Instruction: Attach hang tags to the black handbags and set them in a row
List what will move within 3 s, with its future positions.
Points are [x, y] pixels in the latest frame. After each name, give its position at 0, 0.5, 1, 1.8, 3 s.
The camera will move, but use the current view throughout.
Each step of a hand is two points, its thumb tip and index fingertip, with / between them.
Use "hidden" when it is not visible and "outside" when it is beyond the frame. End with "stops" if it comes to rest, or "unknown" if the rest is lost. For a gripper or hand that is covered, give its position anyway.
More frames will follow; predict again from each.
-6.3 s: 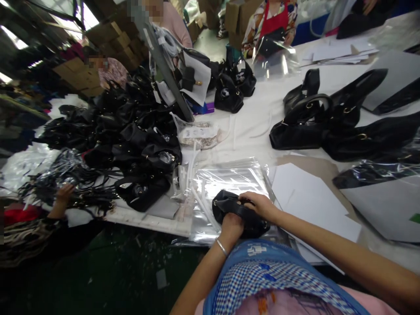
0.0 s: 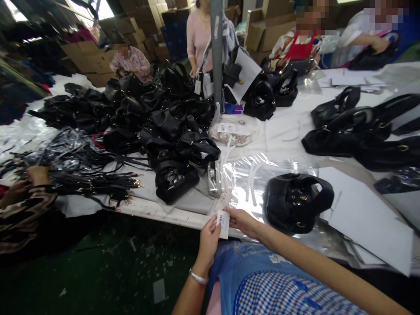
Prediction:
black handbag: [295, 203] [295, 203] [295, 203] [318, 205] [297, 204]
white hang tag: [223, 224] [254, 216] hidden hidden hidden
left hand: [222, 223]/[219, 214] [259, 216]/[255, 200] [297, 220]/[295, 226] [315, 199]/[313, 197] [274, 206]/[270, 195]
right hand: [226, 208]/[222, 214] [262, 213]/[257, 217] [353, 254]/[344, 254] outside/[412, 255] [335, 208]/[336, 212]

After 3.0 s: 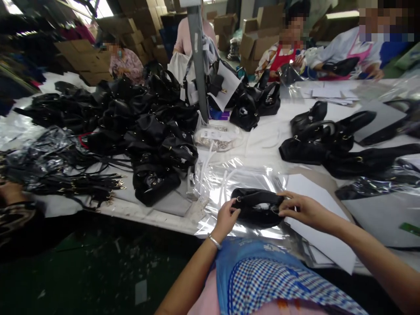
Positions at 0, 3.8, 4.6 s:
left hand: [238, 210]/[237, 199] [250, 200]/[250, 197] [242, 205]/[244, 199]
right hand: [279, 213]/[282, 216] [251, 207]/[247, 205] [249, 207]/[247, 202]

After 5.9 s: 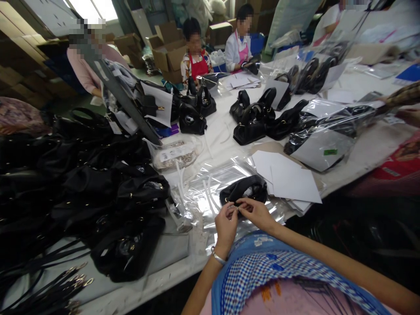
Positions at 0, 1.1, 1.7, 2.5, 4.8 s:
black handbag: [243, 194] [249, 193] [254, 196] [252, 197] [249, 199]
white hang tag: [233, 212] [252, 205] hidden hidden hidden
left hand: [236, 210]/[234, 202] [246, 208]/[230, 199] [251, 195]/[247, 183] [251, 195]/[251, 194] [242, 198]/[245, 192]
right hand: [239, 208]/[236, 202] [258, 211]/[255, 211] [263, 191]/[253, 186] [269, 196]/[259, 192] [257, 199]/[252, 195]

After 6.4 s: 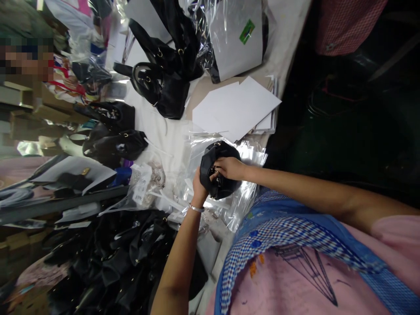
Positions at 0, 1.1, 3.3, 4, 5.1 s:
black handbag: [220, 170] [219, 170] [203, 176] [189, 189] [188, 200]
long white wrapping strip: hidden hidden hidden [201, 222] [227, 181]

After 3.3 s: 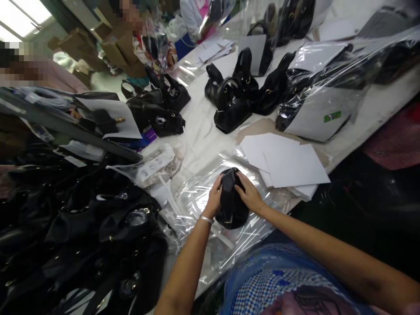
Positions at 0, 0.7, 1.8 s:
black handbag: [232, 199] [230, 207] [224, 217]
long white wrapping strip: hidden [207, 242] [299, 233]
right hand: [237, 185]/[237, 173] [231, 194]/[228, 190] [273, 224]/[264, 194]

